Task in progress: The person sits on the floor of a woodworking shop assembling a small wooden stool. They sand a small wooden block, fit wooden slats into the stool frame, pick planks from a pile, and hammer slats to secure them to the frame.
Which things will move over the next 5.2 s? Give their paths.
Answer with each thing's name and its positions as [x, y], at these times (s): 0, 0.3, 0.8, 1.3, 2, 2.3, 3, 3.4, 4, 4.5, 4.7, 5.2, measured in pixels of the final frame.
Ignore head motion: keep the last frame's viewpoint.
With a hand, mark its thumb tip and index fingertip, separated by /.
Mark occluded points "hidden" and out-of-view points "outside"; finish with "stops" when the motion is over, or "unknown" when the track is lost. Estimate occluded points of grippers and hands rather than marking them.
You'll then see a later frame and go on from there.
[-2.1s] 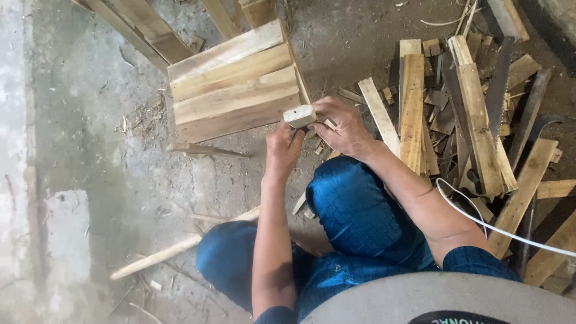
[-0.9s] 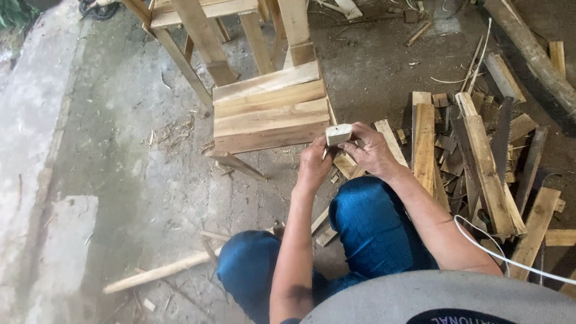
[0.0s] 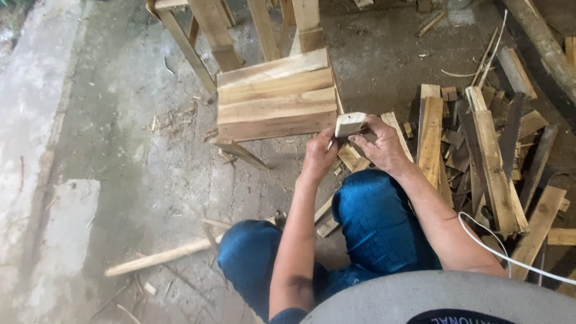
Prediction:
small pale wooden block: [350, 125] [342, 126] [331, 139] [333, 136] [343, 129] [333, 133] [325, 141] [331, 136] [329, 131] stops
long orange-brown plank: [431, 148] [431, 148] [431, 148] [442, 166] [439, 172] [440, 177] [447, 167] [445, 170] [446, 179] stops
left hand: [339, 142]/[341, 134] [340, 141]/[337, 136] [341, 148]/[334, 154] [337, 151]/[330, 158] [349, 142]/[345, 147] [340, 146]/[336, 152] [333, 150]/[324, 130] [340, 143]/[338, 130] [342, 144]/[338, 137] [348, 142]/[344, 151] stops
right hand: [343, 137]/[348, 123] [365, 139]/[369, 125] [437, 206]/[441, 201] [413, 220]/[426, 215] [437, 222]/[447, 207] [444, 225]/[447, 213] [436, 226]/[443, 215] [435, 226]/[438, 216] [426, 224]/[428, 214] [418, 213]/[420, 203] [411, 196]/[412, 187] [377, 152]/[377, 139]

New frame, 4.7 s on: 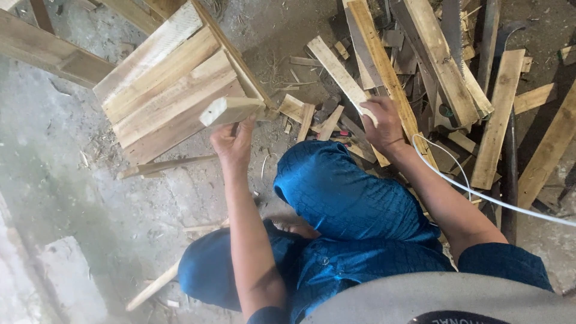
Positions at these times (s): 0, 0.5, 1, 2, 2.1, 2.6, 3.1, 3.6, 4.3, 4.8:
small pale wooden block: [231, 111] [228, 108] [227, 109] [227, 107] [228, 108] [228, 110] [227, 110] [220, 111] [248, 114] [298, 130]
left hand: [251, 113]/[255, 122] [252, 116]/[253, 122] [245, 118]/[248, 114] [246, 117]/[245, 112] [247, 117]/[246, 112] [248, 118]/[244, 108] [246, 117]/[242, 107] [241, 115]/[240, 107] [256, 122]/[248, 116] [276, 131]/[280, 126]
right hand: [364, 114]/[360, 105] [294, 102]/[283, 88] [255, 106]/[242, 98] [271, 96]/[258, 90] [281, 95]/[269, 89] [346, 111]/[341, 104] [352, 120]/[348, 113] [338, 116]/[331, 109] [315, 119]/[314, 97] [317, 130]/[302, 108]

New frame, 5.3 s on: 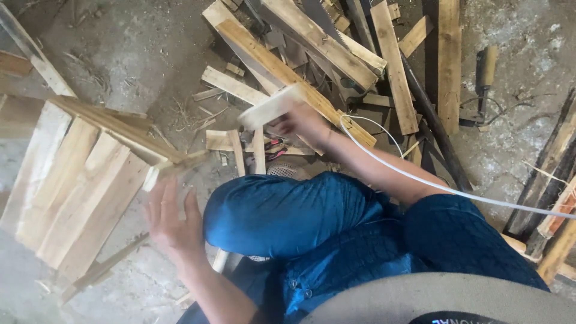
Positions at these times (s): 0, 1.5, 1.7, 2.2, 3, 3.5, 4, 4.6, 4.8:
wooden stool frame with slatted seat: [76, 189] [76, 189] [76, 189] [76, 189] [60, 200] [51, 207] [44, 217] [1, 234] [1, 234]
small pale wooden block: [272, 107] [318, 75] [318, 75] [318, 75] [318, 75] [318, 75] [318, 75] hidden hidden
left hand: [192, 186]/[180, 179] [91, 250]/[60, 255] [23, 321]/[10, 318] outside/[58, 293] [105, 267]/[56, 302] [106, 265]/[62, 296] [107, 271]/[61, 297] outside outside
right hand: [285, 100]/[281, 109] [372, 85]/[385, 64] [348, 73]/[350, 55] [181, 201]/[139, 161] [135, 219]/[90, 185] [131, 216]/[84, 181] [135, 222]/[84, 160] outside outside

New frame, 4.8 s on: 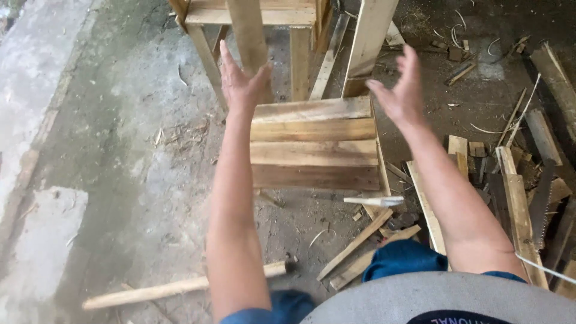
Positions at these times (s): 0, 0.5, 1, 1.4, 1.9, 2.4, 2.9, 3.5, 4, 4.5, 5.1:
pale greenish wooden slat: [218, 303] [218, 303] [218, 303] [218, 303] [218, 303] [242, 293] [249, 300] [182, 318] [384, 152] [340, 72] [308, 59]
left hand: [273, 68]/[223, 43] [266, 54]/[243, 60] [263, 53]/[244, 59] [266, 70]/[224, 52] [223, 252]/[204, 248] [266, 297]/[248, 289] [261, 306]/[241, 306] [242, 264]/[182, 260] [328, 156]/[289, 141] [244, 83]/[228, 74] [237, 66]/[223, 63]
right hand: [365, 76]/[403, 44] [336, 52]/[387, 21] [343, 54]/[383, 26] [343, 70]/[398, 33] [416, 160]/[427, 142] [402, 186]/[397, 170] [373, 210]/[366, 196] [359, 282]/[345, 248] [464, 158]/[467, 153] [404, 75]/[403, 66] [372, 62]/[372, 56]

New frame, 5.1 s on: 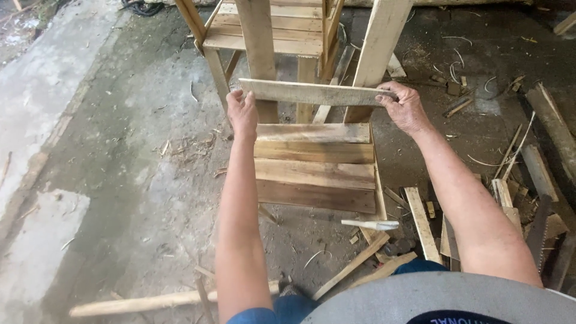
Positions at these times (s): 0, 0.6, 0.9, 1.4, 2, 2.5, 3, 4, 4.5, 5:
pale greenish wooden slat: [317, 94] [316, 88] [314, 88] [313, 87] [312, 86] [313, 85] [314, 87] [416, 230] [403, 230] [403, 230]
tan wooden slat with a knot: [451, 189] [451, 189] [451, 189] [451, 189] [451, 189] [451, 189] [451, 189] [451, 189] [461, 202] [436, 187]
left hand: [251, 92]/[239, 89] [244, 94]/[239, 80] [242, 92]/[238, 81] [245, 90]/[234, 80] [247, 89]/[242, 76] [247, 89]/[246, 75] [246, 86]/[245, 88] [414, 200]/[415, 169] [397, 227]/[396, 203] [386, 216]/[391, 197]
right hand: [375, 97]/[375, 92] [375, 90]/[383, 81] [378, 92]/[382, 82] [381, 94]/[387, 81] [383, 94]/[385, 85] [385, 98]/[387, 93] [398, 104]/[399, 93] [454, 275]/[444, 274] [428, 247]/[427, 243] [410, 235]/[412, 225]

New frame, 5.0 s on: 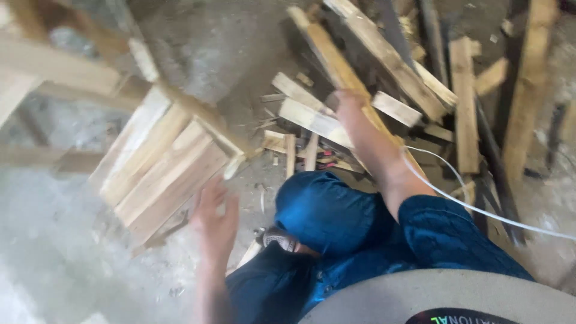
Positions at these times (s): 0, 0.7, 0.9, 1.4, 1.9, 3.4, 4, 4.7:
tan wooden slat with a knot: [320, 54] [314, 55] [270, 60] [42, 150] [17, 158] [15, 167] [20, 164] [21, 163]
left hand: [235, 197]/[223, 176] [218, 201]/[204, 183] [195, 200]/[181, 183] [12, 216]/outside [22, 205]/[5, 197] [2, 206]/[0, 197] [2, 203]/outside outside
right hand: [346, 108]/[343, 97] [351, 71]/[352, 73] [337, 67]/[346, 64] [167, 91]/[150, 71] [80, 103]/[58, 93] [76, 105]/[62, 96] [83, 108]/[58, 79] [78, 111]/[56, 87]

